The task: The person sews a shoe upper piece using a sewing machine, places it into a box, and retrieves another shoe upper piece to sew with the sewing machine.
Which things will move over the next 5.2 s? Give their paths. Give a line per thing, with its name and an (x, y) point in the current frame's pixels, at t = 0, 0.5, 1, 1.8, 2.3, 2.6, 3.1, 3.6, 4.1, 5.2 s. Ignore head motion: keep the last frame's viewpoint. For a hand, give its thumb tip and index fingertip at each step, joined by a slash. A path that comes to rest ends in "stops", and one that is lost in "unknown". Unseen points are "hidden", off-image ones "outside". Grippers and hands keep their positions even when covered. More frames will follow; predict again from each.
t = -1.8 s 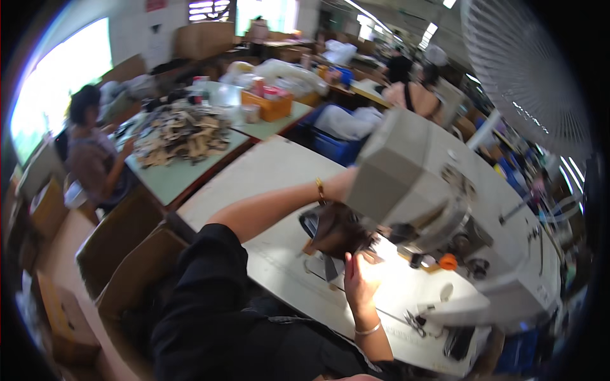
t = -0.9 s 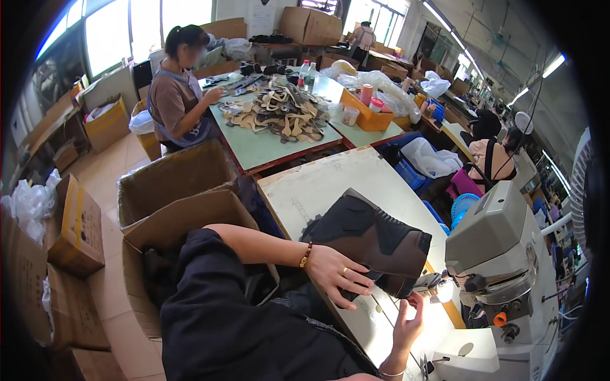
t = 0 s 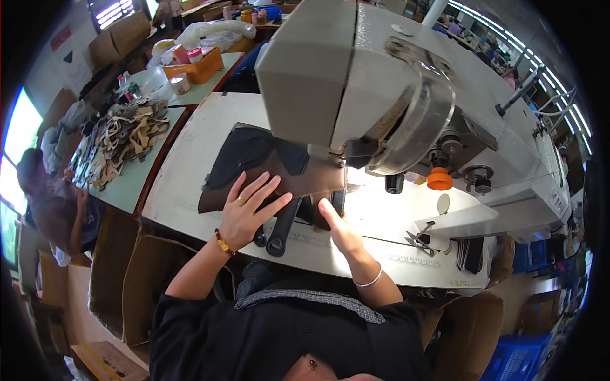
brown and black shoe upper: (276, 181) (283, 183) (283, 183) (284, 182) (284, 182) (282, 180) (280, 176) (279, 179) (292, 165) (274, 180)
left hand: (268, 212)/(285, 197) (274, 219)/(293, 207) unknown
right hand: (320, 206)/(315, 207) (325, 217)/(320, 212) (326, 221)/(320, 218) (327, 216)/(322, 213) (327, 217)/(322, 216) (326, 217)/(322, 218) (325, 219)/(322, 209) (337, 213)/(332, 212) (341, 217)/(341, 205) (313, 243)/(311, 239)

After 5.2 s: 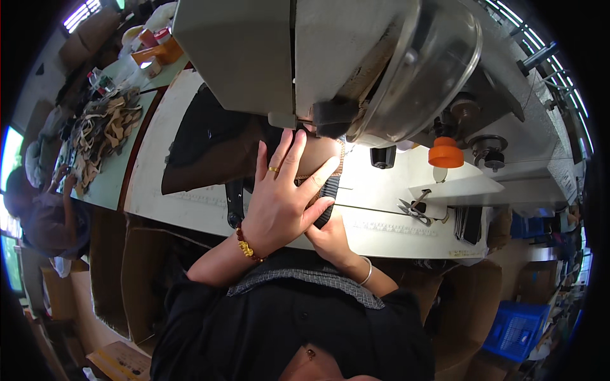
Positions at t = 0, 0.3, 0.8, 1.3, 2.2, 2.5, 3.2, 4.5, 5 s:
brown and black shoe upper: (250, 152) (247, 148) (247, 147) (247, 147) (247, 141) (244, 137) (244, 138) (283, 198) hidden
left hand: (324, 203)/(331, 163) (322, 202)/(330, 162) (328, 187)/(331, 151) (326, 195)/(332, 160) (327, 183)/(334, 150) (325, 175)/(328, 147) (327, 171)/(330, 145) (199, 272)/(183, 273) (198, 273)/(188, 278)
right hand: (299, 218)/(296, 213) (298, 214)/(295, 214) (302, 203)/(299, 196) (303, 210)/(300, 198) (305, 201)/(302, 195) (306, 196)/(301, 191) (309, 188)/(304, 181) (388, 191)/(368, 174) (505, 325)/(509, 317)

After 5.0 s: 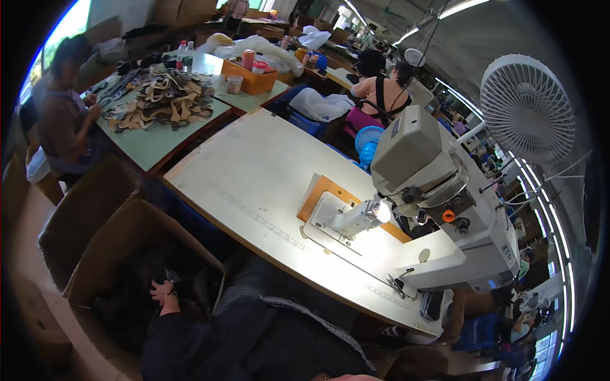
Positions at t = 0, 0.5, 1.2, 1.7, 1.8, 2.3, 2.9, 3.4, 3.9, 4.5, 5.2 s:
brown and black shoe upper with ribbed panel: hidden (155, 270) (136, 258) (255, 181) (294, 201) (284, 200) (335, 186) (343, 208) (340, 210) (332, 215) (337, 211)
left hand: (165, 282)/(152, 281) (166, 279)/(156, 280) (141, 259)/(133, 268) (240, 223)/(246, 210) (276, 217)/(289, 206) (268, 255)/(283, 220) (334, 171)/(352, 163) (334, 207)/(356, 196) (348, 224)/(357, 218) (341, 229)/(355, 223) (334, 227)/(349, 223)
right hand: (463, 376)/(465, 373) (336, 283)/(331, 276) (310, 274)/(305, 274) (322, 257)/(334, 228) (318, 258)/(326, 228) (350, 269)/(343, 264) (387, 200)/(384, 200) (382, 211)/(380, 210) (380, 214)/(375, 209) (363, 219)/(367, 214) (369, 222)/(374, 218)

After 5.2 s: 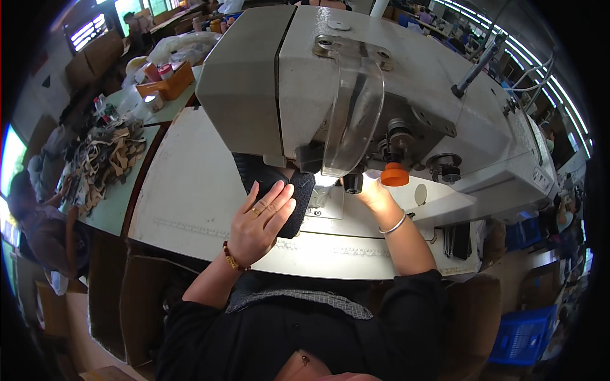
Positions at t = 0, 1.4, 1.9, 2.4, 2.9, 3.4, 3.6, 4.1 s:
small metal thread snips: (400, 234) (400, 234) (393, 233) (363, 168) hidden hidden hidden (387, 250)
left hand: (274, 216)/(289, 204) (264, 201)/(286, 188) (268, 197)/(282, 185) (275, 189)/(282, 178) (275, 189)/(280, 179) (274, 191)/(280, 182) (277, 188)/(283, 179) (273, 192)/(270, 171)
right hand: (335, 174)/(338, 168) (396, 248)/(399, 241) (402, 244)/(404, 235) (355, 173)/(362, 166) (337, 154)/(340, 148) (332, 156)/(336, 140) (349, 160)/(350, 156) (381, 258)/(390, 249)

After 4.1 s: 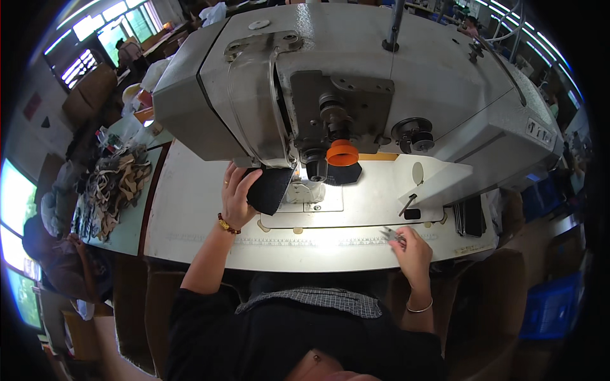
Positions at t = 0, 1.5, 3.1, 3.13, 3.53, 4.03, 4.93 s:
brown and black shoe upper with ribbed panel: (271, 187) (275, 186) (225, 180) (223, 179) (225, 206) (221, 197) (270, 241)
small metal thread snips: (393, 235) (431, 231) stops
left hand: (269, 193)/(261, 173) (275, 204)/(283, 186) (290, 193)/(283, 174) (291, 194)/(282, 174) (288, 200)/(281, 178) (290, 187)/(281, 169) (272, 192)/(274, 186)
right hand: (391, 245)/(399, 235) (322, 190)/(304, 181) (300, 212)/(293, 196) (297, 216)/(290, 200) (289, 226)/(284, 211) (289, 223)/(285, 202) (315, 201)/(308, 192)

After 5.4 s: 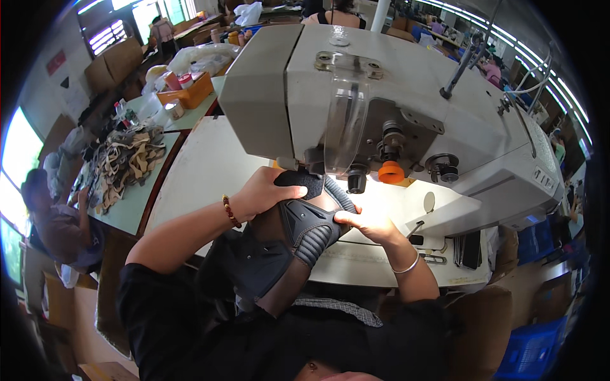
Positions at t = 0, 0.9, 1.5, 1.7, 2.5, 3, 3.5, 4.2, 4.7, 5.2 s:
brown and black shoe upper with ribbed panel: (281, 238) (268, 209) (267, 199) (265, 202) (277, 213) (270, 208) (265, 213) (263, 208) (262, 204) (259, 202)
left hand: (302, 193)/(300, 180) (295, 164)/(300, 161) (300, 167)/(306, 158) (291, 175)/(297, 162) (263, 238)/(275, 186) (267, 235)/(271, 199) (277, 234)/(284, 215) (265, 226)/(280, 205) (265, 221)/(282, 198) (260, 215)/(282, 186)
right hand: (332, 215)/(328, 210) (317, 209)/(315, 206) (313, 211)/(311, 204) (314, 212)/(310, 208) (310, 199)/(317, 192) (307, 201)/(320, 192) (319, 212)/(328, 197) (315, 214)/(321, 209) (315, 205)/(317, 206) (318, 212)/(319, 205)

